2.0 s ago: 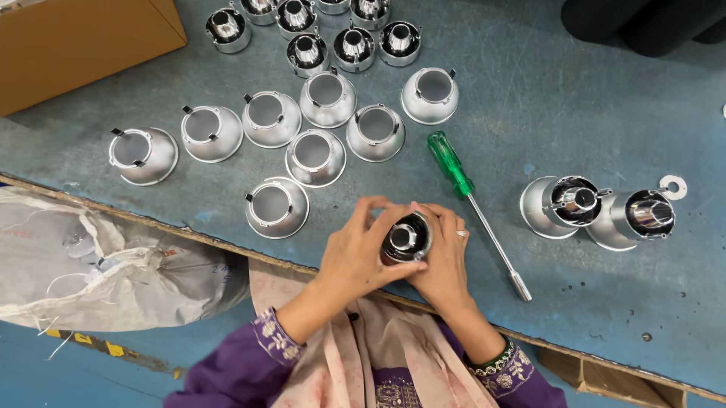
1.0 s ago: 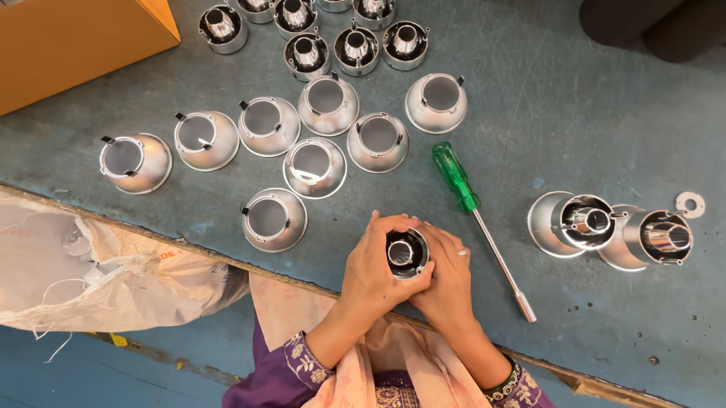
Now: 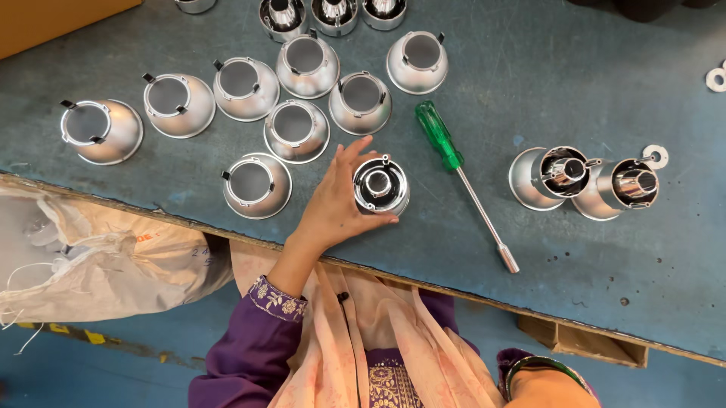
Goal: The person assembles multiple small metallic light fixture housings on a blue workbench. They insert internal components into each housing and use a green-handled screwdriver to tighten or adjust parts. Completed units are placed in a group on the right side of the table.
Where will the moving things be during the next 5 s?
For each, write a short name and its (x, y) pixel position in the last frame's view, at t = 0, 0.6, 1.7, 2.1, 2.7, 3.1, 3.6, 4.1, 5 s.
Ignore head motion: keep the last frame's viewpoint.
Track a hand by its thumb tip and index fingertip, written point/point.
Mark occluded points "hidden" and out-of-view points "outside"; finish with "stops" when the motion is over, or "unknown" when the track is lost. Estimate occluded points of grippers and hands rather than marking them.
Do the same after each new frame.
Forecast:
chrome reflector insert: (379, 185) (384, 189) (466, 183) (453, 240) (425, 253) (413, 261) (414, 268) (408, 267) (416, 263)
black mesh disc: hidden hidden (386, 196) (386, 196) (357, 247) hidden hidden hidden hidden
left hand: (397, 220)/(367, 138) (395, 216)/(356, 137) (405, 238)/(378, 157) (381, 205)/(360, 163) (380, 249)/(375, 230) (390, 274)/(397, 233) (381, 265)/(398, 232) (384, 258)/(406, 241) (394, 283)/(395, 236)
right hand: (505, 333)/(515, 283) (353, 221)/(379, 154) (517, 163)/(448, 155) (493, 218)/(431, 221) (435, 263)/(426, 223) (392, 297)/(427, 233) (384, 281)/(440, 246) (377, 297)/(443, 238) (396, 293)/(429, 229)

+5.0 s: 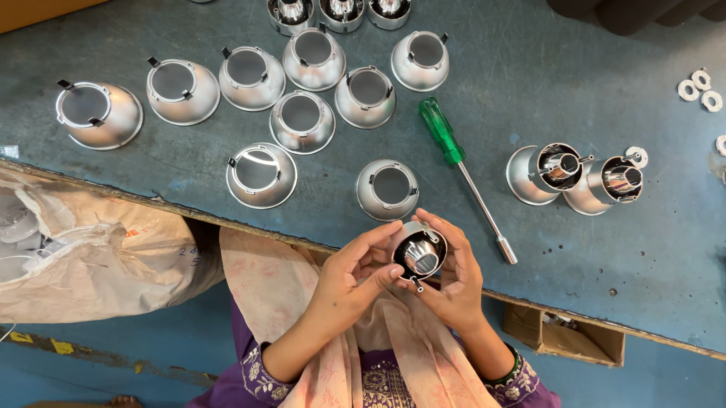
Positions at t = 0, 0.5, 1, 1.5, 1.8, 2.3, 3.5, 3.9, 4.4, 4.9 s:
chrome reflector insert: (419, 252) (415, 255) (414, 255) (419, 255) (415, 257) (407, 257) (410, 270) (422, 208) (463, 204) (403, 208)
silver cone housing: (387, 189) (387, 189) (387, 189) (387, 189) (387, 189) (387, 189) (387, 189) (352, 178) (395, 209) (383, 210)
left hand: (397, 270)/(398, 226) (392, 268)/(393, 225) (388, 260)/(398, 225) (387, 263)/(392, 231) (391, 266)/(390, 238) (389, 265)/(386, 252) (377, 126)/(383, 59) (350, 228)/(368, 147) (395, 248)/(391, 170) (386, 242)/(373, 170)
right hand: (398, 281)/(431, 219) (394, 284)/(428, 221) (399, 290)/(431, 224) (410, 293)/(425, 229) (442, 282)/(413, 241) (448, 255)/(392, 265) (424, 303)/(405, 241) (425, 243)/(420, 179) (462, 233)/(476, 176) (399, 242)/(412, 178)

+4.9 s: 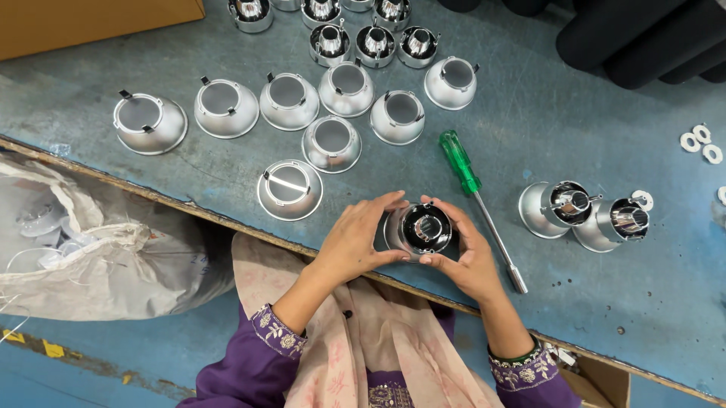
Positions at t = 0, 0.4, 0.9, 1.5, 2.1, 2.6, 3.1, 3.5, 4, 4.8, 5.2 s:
chrome reflector insert: (424, 229) (424, 228) (424, 229) (429, 225) (429, 230) (429, 224) (409, 216) (408, 218) (399, 217) (423, 220) (425, 220)
silver cone housing: (402, 231) (402, 231) (412, 237) hidden hidden hidden (394, 218) (394, 220) (391, 225) (408, 226) (407, 227)
green-handled screwdriver: (479, 199) (479, 199) (479, 199) (479, 199) (479, 199) (483, 196) (515, 261) (465, 264) (528, 257) (497, 247) (500, 258)
left hand: (406, 260)/(398, 191) (405, 259)/(400, 194) (434, 276)/(427, 185) (447, 255)/(440, 193) (440, 252)/(440, 204) (445, 254)/(439, 193) (422, 251)/(393, 171) (419, 250)/(393, 181) (399, 252)/(406, 183) (432, 252)/(410, 175) (430, 255)/(412, 182)
right hand: (419, 261)/(434, 201) (414, 260)/(438, 202) (414, 259)/(442, 202) (425, 257)/(461, 201) (426, 256)/(448, 207) (505, 258)/(511, 246) (519, 322)/(522, 292) (505, 326)/(502, 305) (523, 327)/(511, 302) (521, 303)/(516, 282) (526, 315)/(528, 287)

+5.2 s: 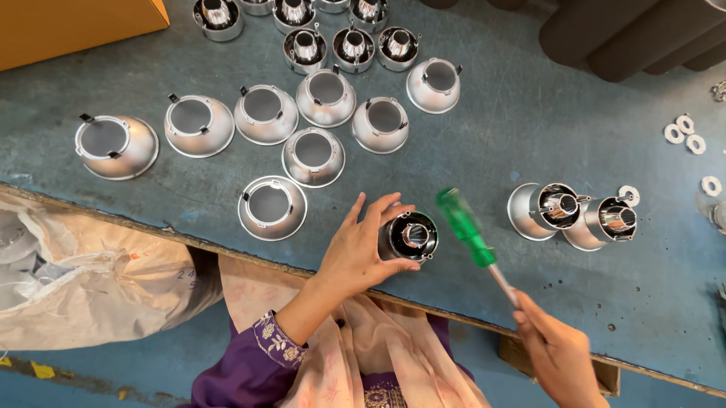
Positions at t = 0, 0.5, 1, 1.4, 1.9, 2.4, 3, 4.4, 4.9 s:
chrome reflector insert: (412, 236) (413, 235) (420, 232) (422, 229) (422, 231) (421, 226) (518, 147) (544, 146) (544, 146)
silver cone housing: (395, 240) (398, 240) (409, 244) hidden hidden hidden (505, 165) (520, 158) (520, 158)
green-handled screwdriver: (490, 264) (484, 264) (463, 268) (508, 304) (466, 279) (459, 276) (590, 237) (576, 231) (579, 228)
chrome reflector insert: (397, 48) (397, 48) (397, 48) (397, 48) (397, 48) (397, 48) (397, 48) (443, 77) (417, 251)
silver cone housing: (433, 85) (433, 85) (433, 85) (433, 85) (433, 85) (433, 85) (433, 85) (436, 98) (433, 245)
left hand: (418, 271)/(396, 197) (421, 265)/(408, 200) (428, 266)/(415, 202) (441, 262)/(409, 192) (440, 260)/(408, 193) (432, 255)/(411, 199) (522, 178)/(512, 124) (452, 100)/(438, 63) (406, 281)/(428, 235)
right hand: (519, 322)/(519, 293) (505, 320)/(503, 297) (479, 331)/(469, 304) (509, 351)/(518, 320) (509, 341)/(495, 301) (481, 329)/(483, 293) (545, 277)/(535, 267) (536, 273)/(527, 261) (534, 272)/(532, 259)

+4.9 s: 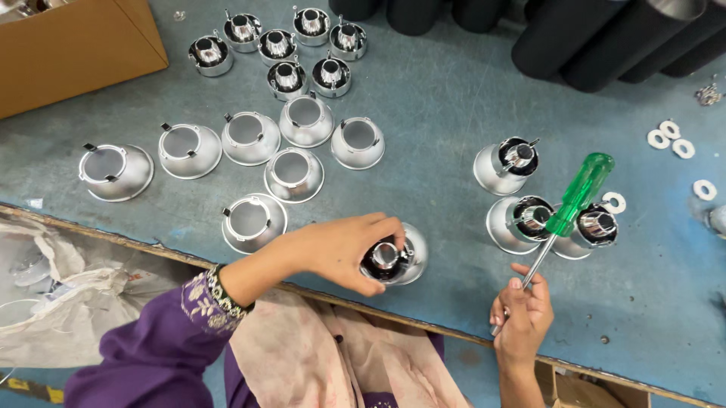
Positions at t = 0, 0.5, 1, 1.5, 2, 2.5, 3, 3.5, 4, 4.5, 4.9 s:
green-handled screwdriver: (554, 235) (543, 234) (431, 200) (429, 198) (426, 198) (413, 202) (412, 203) (412, 202) (409, 201) (411, 202) (467, 247)
chrome reflector insert: (386, 258) (377, 249) (367, 225) (394, 238) (396, 243) (393, 249) (393, 247) (393, 245) (394, 243) (393, 243) (386, 243)
silver cone housing: (404, 254) (388, 249) (389, 244) (381, 244) (395, 253) hidden hidden hidden hidden hidden (378, 248)
left hand: (378, 288)/(398, 244) (386, 277)/(382, 229) (358, 236)/(369, 190) (386, 269)/(403, 210) (406, 278)/(415, 214) (398, 285)/(417, 229) (394, 288)/(418, 230) (400, 285)/(412, 227) (406, 272)/(408, 223) (405, 271)/(407, 225) (399, 278)/(394, 206)
right hand: (514, 280)/(513, 267) (500, 282)/(509, 267) (405, 267)/(418, 238) (402, 268)/(418, 236) (403, 272)/(419, 235) (406, 278)/(417, 234) (403, 277)/(417, 238) (404, 277)/(415, 237) (398, 274)/(416, 230) (402, 276)/(422, 220) (467, 299)/(466, 271)

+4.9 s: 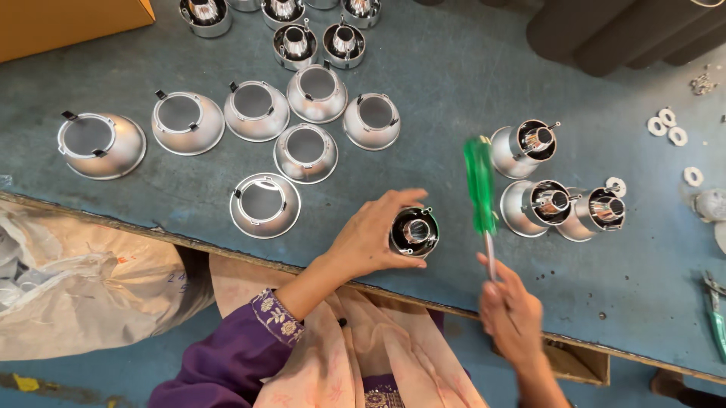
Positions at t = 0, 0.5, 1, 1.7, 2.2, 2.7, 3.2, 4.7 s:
green-handled screwdriver: (487, 232) (485, 275) (506, 307) (482, 299) (481, 295) (488, 234) (476, 246) (596, 225)
chrome reflector insert: (414, 231) (414, 235) (414, 233) (413, 232) (403, 220) (401, 221) (403, 219) (438, 202)
silver cone housing: (403, 236) (400, 237) (401, 235) (400, 234) (394, 232) (388, 228) (394, 232) (433, 220)
left hand: (423, 266)/(420, 191) (423, 270)/(411, 198) (423, 269)/(414, 202) (419, 265)/(415, 206) (418, 266)/(395, 188) (414, 253)/(393, 194) (406, 263)/(407, 190) (444, 240)/(443, 176)
right hand: (487, 285)/(484, 256) (523, 324)/(516, 288) (510, 334)/(509, 307) (499, 346)/(502, 319) (498, 336)/(498, 312) (517, 281)/(513, 247) (498, 294)/(500, 272) (560, 264)/(554, 240)

